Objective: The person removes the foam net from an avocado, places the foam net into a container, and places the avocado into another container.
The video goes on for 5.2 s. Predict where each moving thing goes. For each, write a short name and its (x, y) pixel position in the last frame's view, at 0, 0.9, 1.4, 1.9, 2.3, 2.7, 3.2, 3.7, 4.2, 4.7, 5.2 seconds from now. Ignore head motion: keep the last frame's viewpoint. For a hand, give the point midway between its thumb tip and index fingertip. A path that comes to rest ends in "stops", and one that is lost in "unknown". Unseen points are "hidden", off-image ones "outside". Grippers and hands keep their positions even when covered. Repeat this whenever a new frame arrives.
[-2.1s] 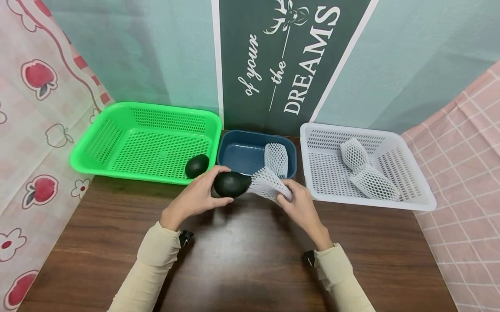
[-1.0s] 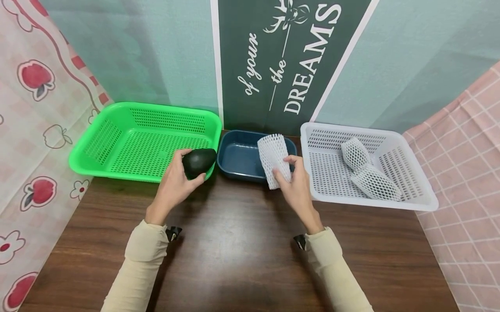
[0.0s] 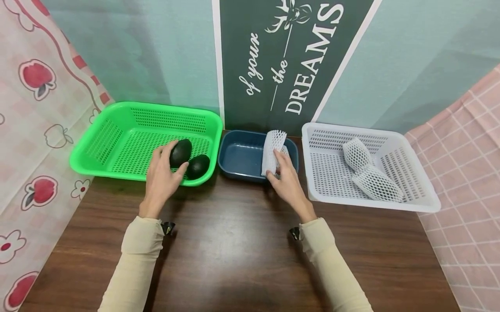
dark avocado: (180, 153) (183, 155) (184, 156) (185, 164) (184, 164) (184, 162) (160, 159) stops
white foam net: (273, 152) (268, 153) (268, 154) (267, 155) (257, 158) stops
left hand: (184, 151) (184, 156) (183, 157) (186, 164) (187, 161) (189, 159) (199, 159) (214, 165) (216, 167) stops
right hand: (276, 160) (272, 163) (273, 164) (272, 165) (273, 165) (276, 164) (278, 164) (291, 163) (320, 163) (348, 169) (369, 171)

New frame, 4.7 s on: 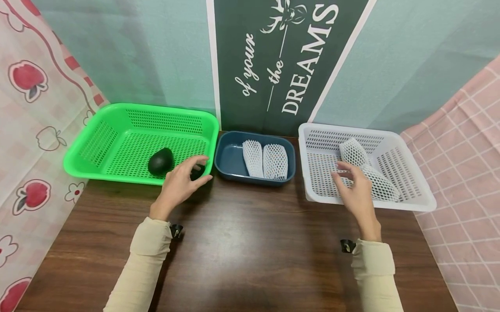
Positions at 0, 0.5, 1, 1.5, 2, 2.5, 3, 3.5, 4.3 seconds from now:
dark avocado: (380, 185) (380, 185) (380, 185) (372, 181) (369, 182) (368, 183) (366, 183) (365, 183) (374, 171)
white foam net: (378, 184) (378, 184) (378, 184) (369, 180) (367, 181) (364, 182) (362, 182) (362, 182) (369, 170)
right hand: (344, 168) (365, 170) (390, 173) (387, 175) (385, 180) (379, 187) (378, 187) (376, 187) (383, 175)

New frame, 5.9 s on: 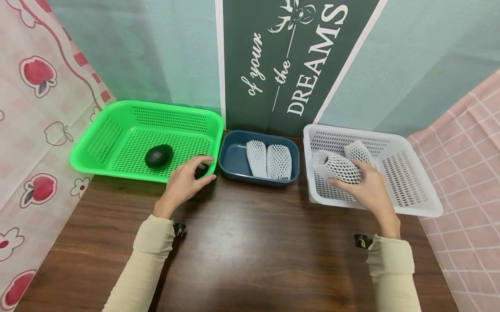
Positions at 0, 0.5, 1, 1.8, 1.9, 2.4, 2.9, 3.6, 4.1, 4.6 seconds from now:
dark avocado: (342, 169) (329, 173) (312, 179) (272, 201) (270, 203) (264, 205) (265, 204) (263, 207) stops
white foam net: (338, 167) (325, 171) (307, 178) (268, 201) (266, 203) (261, 205) (263, 205) (266, 208) stops
left hand: (218, 169) (217, 169) (223, 172) (239, 185) (241, 187) (247, 198) (253, 206) (259, 206) stops
right hand: (348, 171) (335, 174) (317, 181) (276, 203) (275, 204) (270, 206) (273, 210) (275, 214) stops

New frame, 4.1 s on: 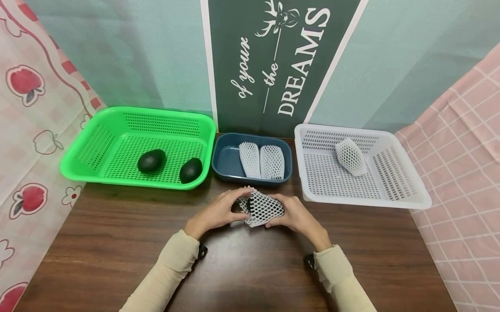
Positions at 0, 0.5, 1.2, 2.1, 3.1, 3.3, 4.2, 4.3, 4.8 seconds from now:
dark avocado: (256, 206) (255, 207) (245, 208) (236, 191) (189, 165) (180, 162) (174, 160) stops
white foam net: (262, 208) (262, 208) (260, 210) (265, 194) (266, 170) (262, 163) (247, 152) (244, 152) (234, 154)
left hand: (256, 205) (257, 206) (256, 211) (241, 194) (194, 166) (183, 162) (176, 160) stops
right hand: (271, 213) (270, 213) (273, 215) (274, 202) (281, 175) (278, 166) (260, 150) (256, 150) (248, 157)

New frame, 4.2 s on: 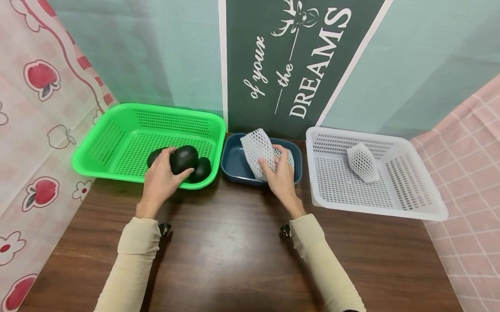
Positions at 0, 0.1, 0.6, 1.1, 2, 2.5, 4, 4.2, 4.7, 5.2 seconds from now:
white foam net: (258, 153) (254, 153) (245, 155) (239, 154) stops
left hand: (186, 159) (186, 159) (185, 157) (184, 158) (182, 159) (181, 160) (212, 163) (218, 163) stops
right hand: (271, 152) (267, 152) (259, 159) (249, 167) (250, 171) (255, 168) (278, 168) (283, 167) (307, 165) (335, 163)

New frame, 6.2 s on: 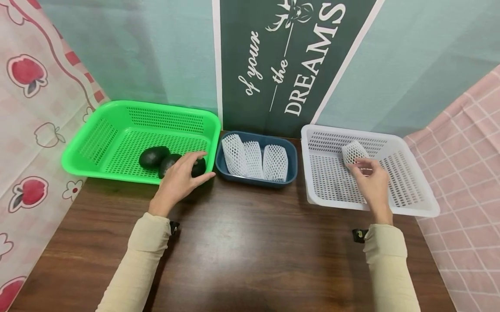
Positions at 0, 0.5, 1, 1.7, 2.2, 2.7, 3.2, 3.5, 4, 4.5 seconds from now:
avocado wrapped in white foam net: (355, 155) (355, 157) (354, 156) (347, 162) (345, 165) (344, 168) (351, 160) (351, 160) (342, 158) (328, 160)
right hand: (362, 163) (367, 159) (366, 159) (361, 165) (357, 167) (355, 172) (361, 164) (360, 164) (352, 163) (335, 164)

